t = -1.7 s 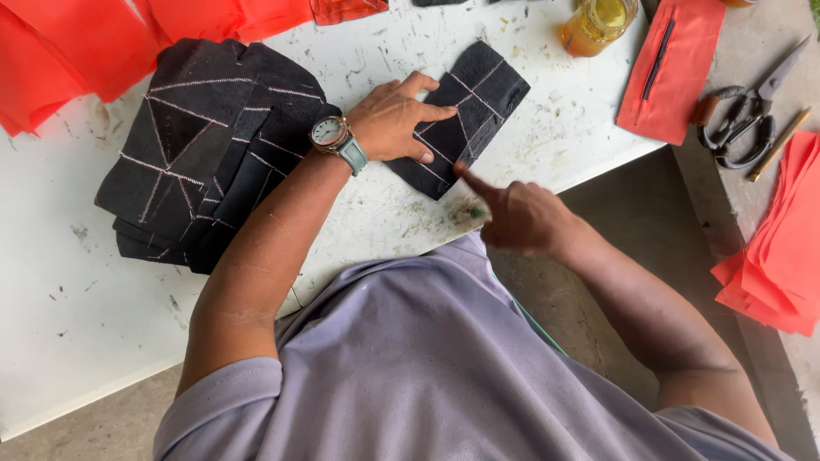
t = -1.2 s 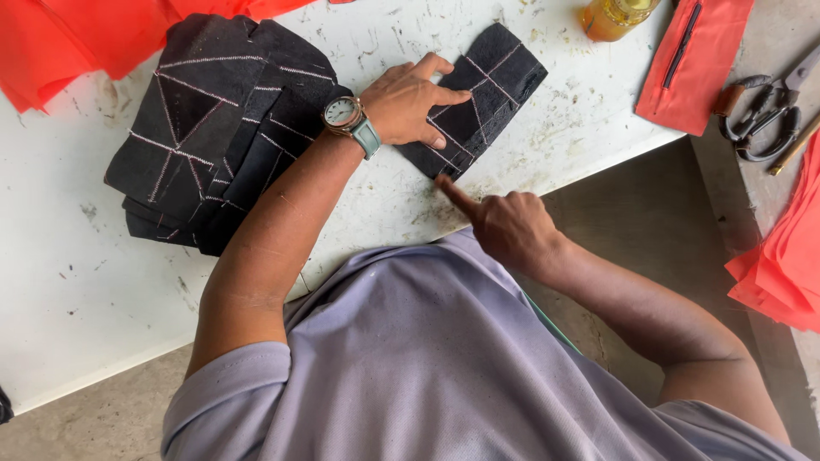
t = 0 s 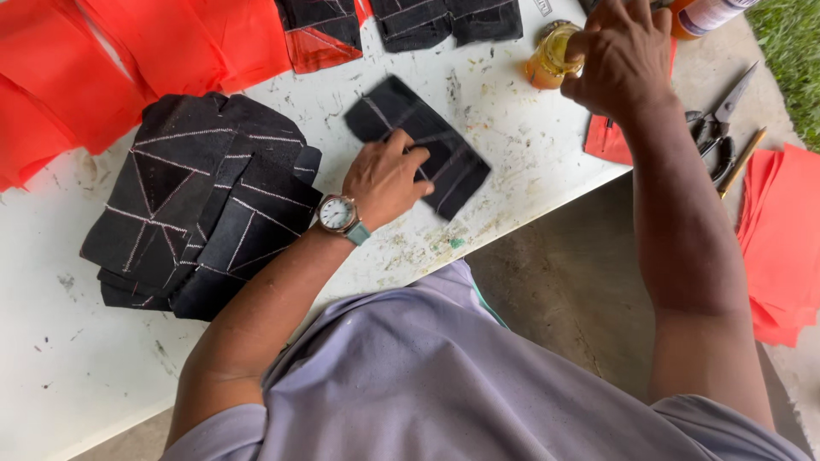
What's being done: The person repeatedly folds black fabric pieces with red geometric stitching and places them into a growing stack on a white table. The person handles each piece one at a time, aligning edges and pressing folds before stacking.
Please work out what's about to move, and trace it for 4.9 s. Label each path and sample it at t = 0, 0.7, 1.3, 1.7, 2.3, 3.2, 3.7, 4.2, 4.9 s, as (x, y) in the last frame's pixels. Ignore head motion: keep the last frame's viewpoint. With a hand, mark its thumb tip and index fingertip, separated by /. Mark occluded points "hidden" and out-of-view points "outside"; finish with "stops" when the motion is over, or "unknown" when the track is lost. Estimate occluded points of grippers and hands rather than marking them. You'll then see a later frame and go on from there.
black stitched fabric piece: (418, 145) (412, 138) (414, 128) (446, 145) (447, 137) stops
left hand: (428, 188)/(422, 156) (429, 181)/(423, 135) (422, 177)/(420, 137) (440, 167)/(440, 153) (427, 171)/(447, 138) stops
right hand: (571, 81)/(574, 61) (488, 243)/(464, 169) (505, 213)/(483, 177) (551, 96)/(557, 51) (541, 190)/(526, 100) (518, 172)/(500, 113) (489, 215)/(466, 154) (464, 222)/(430, 192) (465, 230)/(423, 210)

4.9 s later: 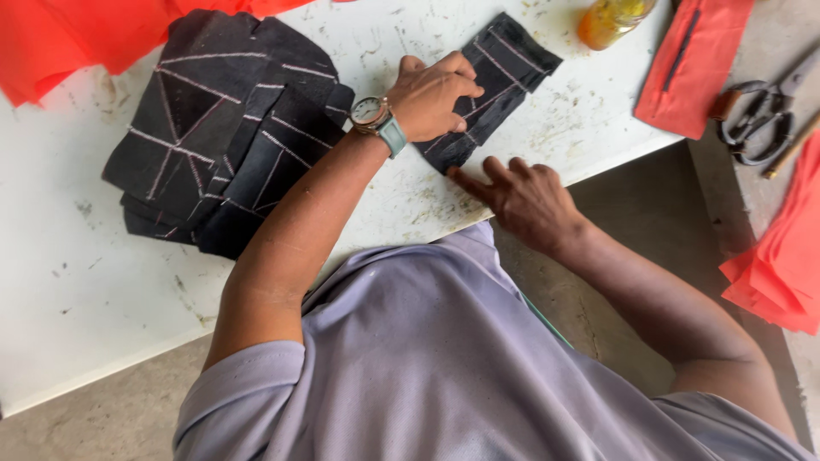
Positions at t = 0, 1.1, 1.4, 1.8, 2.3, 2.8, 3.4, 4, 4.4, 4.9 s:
black stitched fabric piece: (484, 93) (476, 91) (482, 86) (473, 86) (476, 80) (471, 73) (471, 70) (472, 75) (470, 82) (466, 84)
left hand: (461, 132)/(477, 98) (481, 133)/(471, 101) (474, 137)/(480, 99) (487, 140)/(463, 110) (485, 135)/(475, 91) (486, 126)/(478, 80) (486, 126)/(476, 83) (485, 126)/(473, 87) (486, 133)/(476, 92) (433, 73)/(395, 36)
right hand: (492, 194)/(450, 168) (625, 51)/(631, 19) (628, 44)/(627, 22) (623, 38)/(623, 17) (602, 53)/(615, 9) (563, 182)/(552, 94) (542, 179)/(513, 127) (540, 182)/(514, 141) (540, 169)/(532, 121) (505, 188)/(503, 145)

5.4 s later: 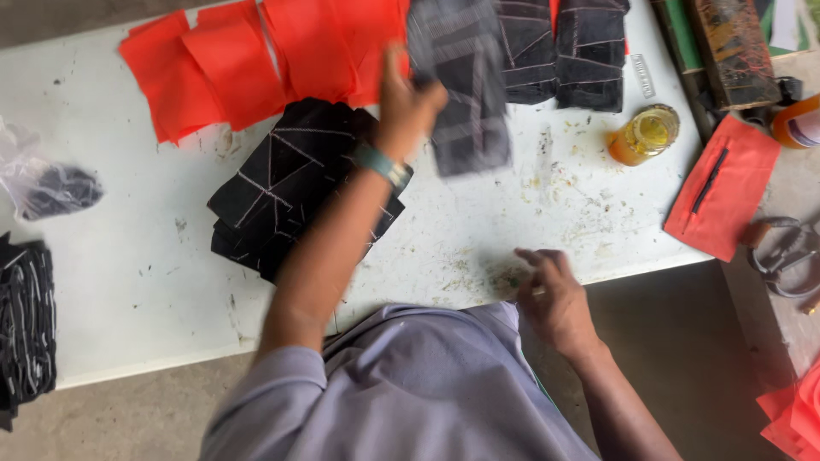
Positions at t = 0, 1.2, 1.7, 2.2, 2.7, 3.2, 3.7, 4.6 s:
black stitched fabric piece: (461, 83) (398, 95) stops
black stitched fabric piece: hidden (346, 221) (377, 231) (447, 224) (454, 221) (454, 188) (448, 186) (491, 202)
left hand: (439, 87)/(419, 51) (364, 233)/(352, 203) (372, 229)/(362, 211) (434, 250)/(455, 245) (440, 253)/(465, 242) (436, 227)/(470, 212) (436, 225)/(469, 212) (489, 187)/(484, 131)
right hand: (522, 286)/(516, 255) (612, 176)/(625, 136) (640, 168)/(650, 134) (625, 183)/(640, 140) (661, 198)/(673, 160) (578, 257)/(572, 201) (524, 259)/(530, 204) (589, 252)/(595, 189)

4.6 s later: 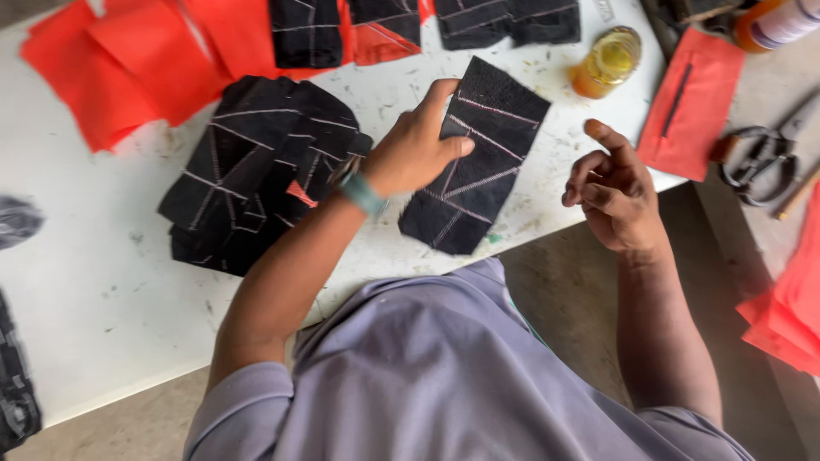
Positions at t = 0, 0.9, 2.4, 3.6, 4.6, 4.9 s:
black stitched fabric piece: (474, 156) (484, 155) (487, 155) (496, 159) (489, 126) (489, 128)
left hand: (470, 141)/(457, 80) (471, 173)/(496, 126) (472, 168)/(499, 123) (491, 176)/(470, 136) (490, 170)/(508, 134) (492, 171)/(509, 136)
right hand: (582, 197)/(584, 128) (527, 262)/(497, 197) (516, 241)/(483, 205) (626, 119)/(635, 85) (606, 230)/(570, 149) (585, 251)/(543, 183)

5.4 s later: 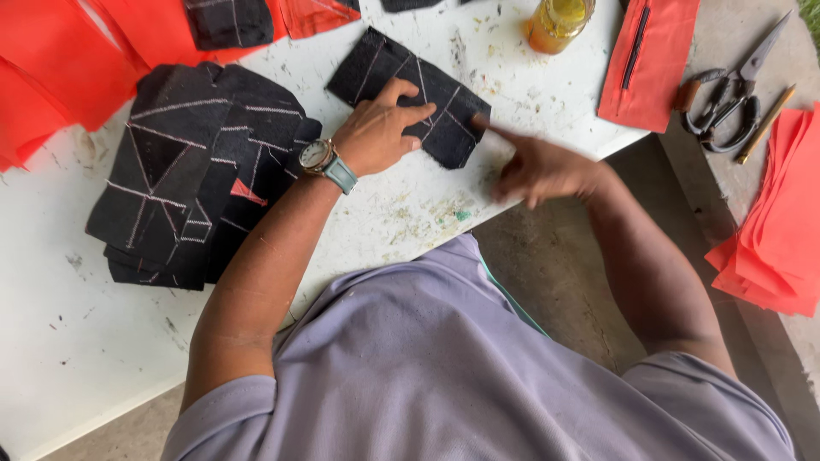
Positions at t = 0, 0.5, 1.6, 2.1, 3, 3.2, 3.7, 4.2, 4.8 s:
black stitched fabric piece: (410, 99) (412, 99) (452, 119) (446, 119) (451, 121) (447, 113) (452, 112) (430, 98) (422, 96)
left hand: (416, 146)/(431, 106) (417, 149)/(432, 107) (440, 152)/(464, 116) (424, 150)/(447, 122) (426, 146)/(446, 114) (426, 145)/(446, 114) (431, 145)/(448, 114) (441, 140)/(430, 110) (443, 132)/(439, 97)
right hand: (488, 209)/(466, 126) (495, 210)/(466, 162) (494, 172)/(503, 158) (568, 49)/(576, 25) (483, 211)/(468, 132) (458, 223)/(439, 143) (474, 217)/(447, 194) (576, 53)/(577, 28) (496, 207)/(475, 128)

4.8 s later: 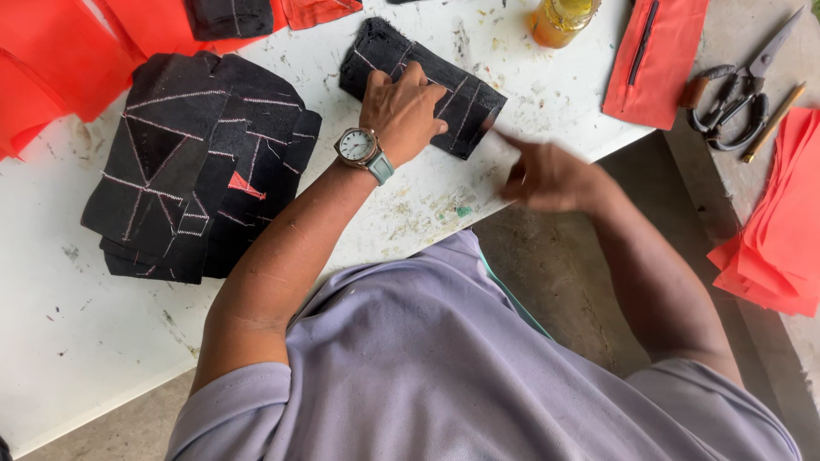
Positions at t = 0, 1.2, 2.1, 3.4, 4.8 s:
black stitched fabric piece: (423, 90) (423, 84) outside (115, 8) (115, 8)
black stitched fabric piece with triangle panel: (154, 150) (154, 150) (154, 150) (217, 87) (436, 123)
left hand: (444, 127)/(440, 91) (405, 84)/(372, 52) outside (113, 35)/(234, 4) (431, 140)/(448, 100)
right hand: (498, 202)/(477, 122) (513, 156)/(497, 111) (467, 195)/(457, 147) (574, 63)/(591, 16) (520, 136)/(497, 71)

